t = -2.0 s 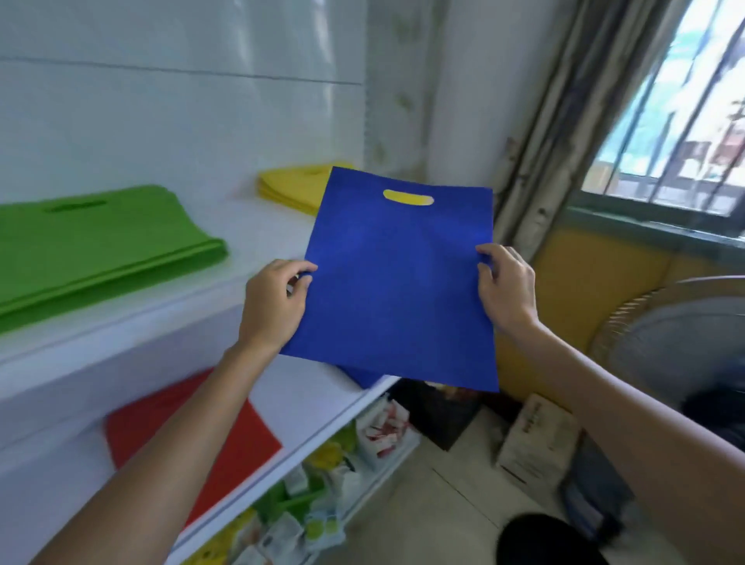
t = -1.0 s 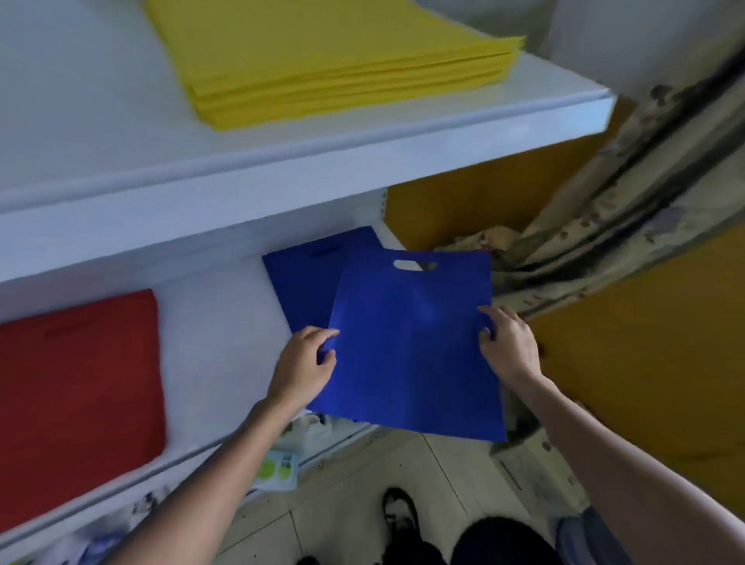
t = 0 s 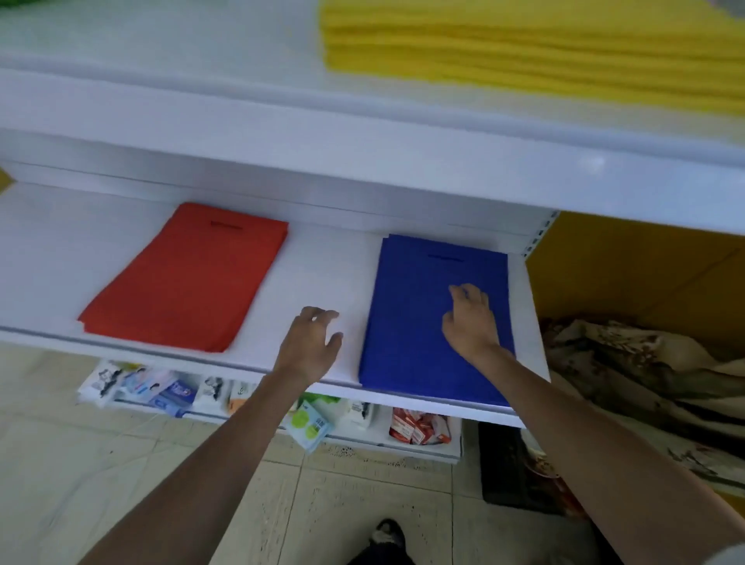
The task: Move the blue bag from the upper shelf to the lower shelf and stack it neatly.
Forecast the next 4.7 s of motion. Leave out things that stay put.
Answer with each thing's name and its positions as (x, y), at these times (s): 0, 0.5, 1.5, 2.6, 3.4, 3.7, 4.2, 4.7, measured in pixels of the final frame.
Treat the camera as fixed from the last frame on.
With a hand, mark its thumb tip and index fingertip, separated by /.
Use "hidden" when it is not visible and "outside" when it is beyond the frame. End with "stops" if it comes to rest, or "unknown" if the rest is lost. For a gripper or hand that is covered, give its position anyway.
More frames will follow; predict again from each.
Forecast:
blue non-woven bag: hidden outside outside outside outside outside (439, 536) (446, 386)
left hand: (337, 330)/(335, 309) outside outside outside outside (11, 335)/(78, 308) (332, 412)/(351, 393) (365, 346)/(370, 335)
right hand: (451, 310)/(455, 283) outside outside outside unknown

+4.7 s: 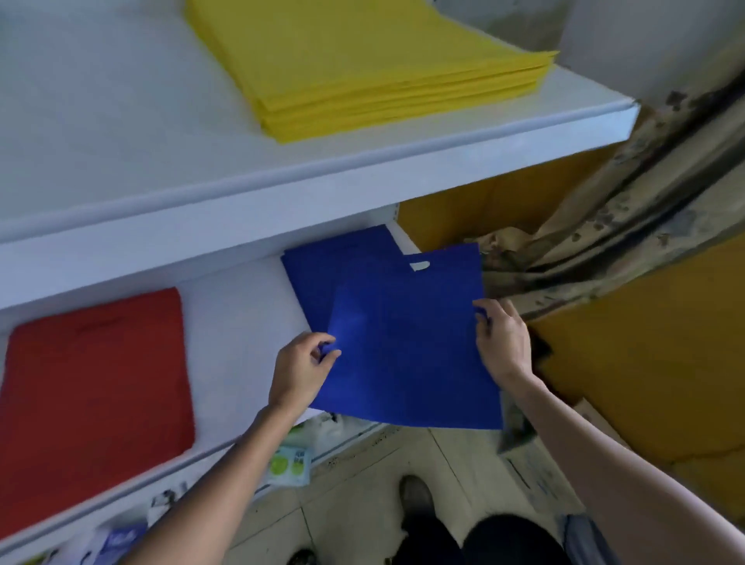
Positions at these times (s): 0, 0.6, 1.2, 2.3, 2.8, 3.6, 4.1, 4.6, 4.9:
blue non-woven bag: (407, 344) (361, 302) (361, 292) stops
blue non-woven bag: hidden hidden hidden hidden hidden hidden hidden outside (503, 534)
left hand: (337, 351)/(335, 340) (337, 350)/(317, 329) (76, 556)/(61, 533) unknown
right hand: (484, 312)/(478, 298) (412, 293)/(411, 274) (219, 387)/(184, 359) unknown

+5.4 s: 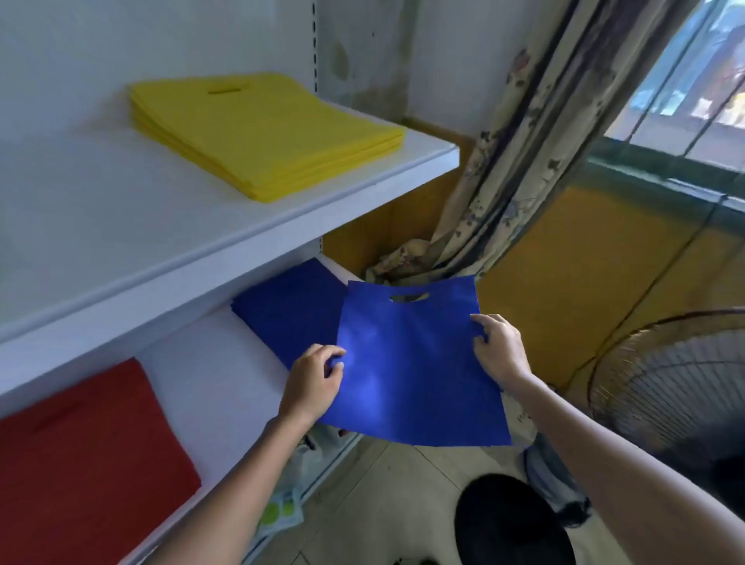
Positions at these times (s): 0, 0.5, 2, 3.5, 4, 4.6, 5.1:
blue non-woven bag: (413, 363) (353, 309) (228, 339) stops
blue non-woven bag: hidden hidden hidden hidden hidden (15, 373) (452, 400)
left hand: (336, 359)/(343, 350) (311, 352)/(307, 339) unknown
right hand: (482, 335)/(474, 312) (388, 277)/(381, 262) unknown

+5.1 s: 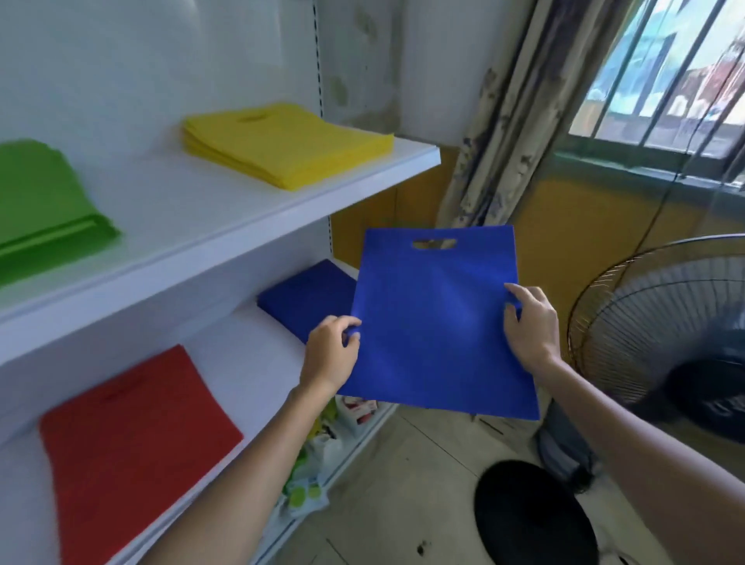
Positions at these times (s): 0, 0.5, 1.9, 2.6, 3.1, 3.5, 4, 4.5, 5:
blue non-woven bag: (438, 322) (420, 344) (315, 308) stops
blue non-woven bag: outside outside outside outside outside outside outside outside (352, 261)
left hand: (353, 330)/(357, 318) (358, 335)/(360, 330) (267, 413)/(250, 409) unknown
right hand: (511, 303)/(508, 283) (465, 300)/(463, 293) (303, 321)/(281, 311) unknown

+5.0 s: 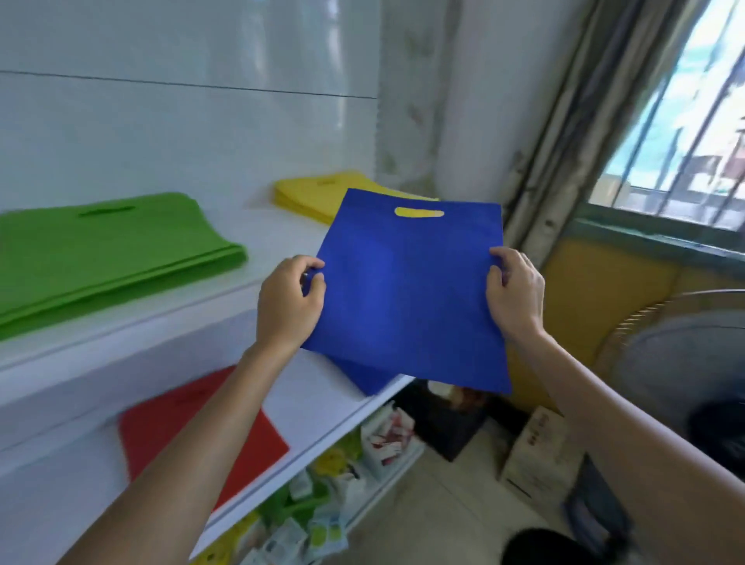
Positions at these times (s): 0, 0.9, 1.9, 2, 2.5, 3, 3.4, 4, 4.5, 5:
blue non-woven bag: (410, 289) (474, 355) (366, 349) (351, 342) stops
left hand: (315, 273)/(322, 263) (418, 341)/(421, 337) (356, 366)/(341, 361) (351, 367)/(338, 364) outside unknown
right hand: (498, 267)/(492, 250) (529, 338)/(526, 328) (395, 327)/(389, 316) (388, 322)/(382, 313) (235, 440)/(201, 446) outside outside outside outside (139, 195)/(135, 189)

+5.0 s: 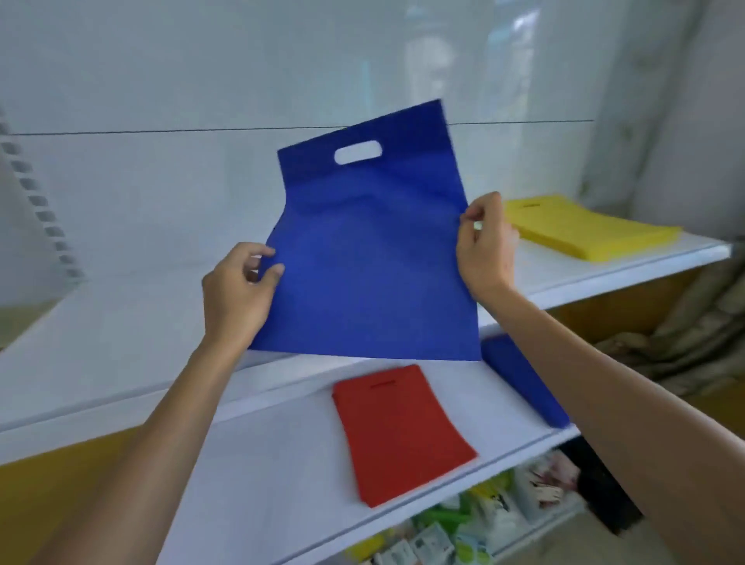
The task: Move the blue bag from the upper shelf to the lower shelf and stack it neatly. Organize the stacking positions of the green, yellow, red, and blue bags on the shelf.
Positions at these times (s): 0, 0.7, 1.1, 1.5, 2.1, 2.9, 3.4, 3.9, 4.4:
blue non-woven bag: (368, 250) outside (720, 408) (604, 374) (555, 365) (542, 358) (542, 358) (542, 358) hidden
stack of green bags: (375, 259) (375, 259) (375, 259) (375, 259) (375, 259) (375, 259) (375, 259) (375, 259) (392, 268)
left hand: (278, 263)/(273, 251) (653, 373)/(660, 371) (633, 386)/(638, 384) (558, 383)/(555, 375) (534, 394)/(517, 381) (481, 523)/(463, 499) (388, 364)/(388, 340) (345, 248)/(342, 227) (358, 222)/(334, 219)
right hand: (473, 219)/(467, 213) outside outside (641, 357)/(631, 348) (576, 356)/(569, 346) (525, 404)/(497, 386) (458, 274)/(436, 256) (441, 219)/(439, 201) (407, 210)/(408, 202)

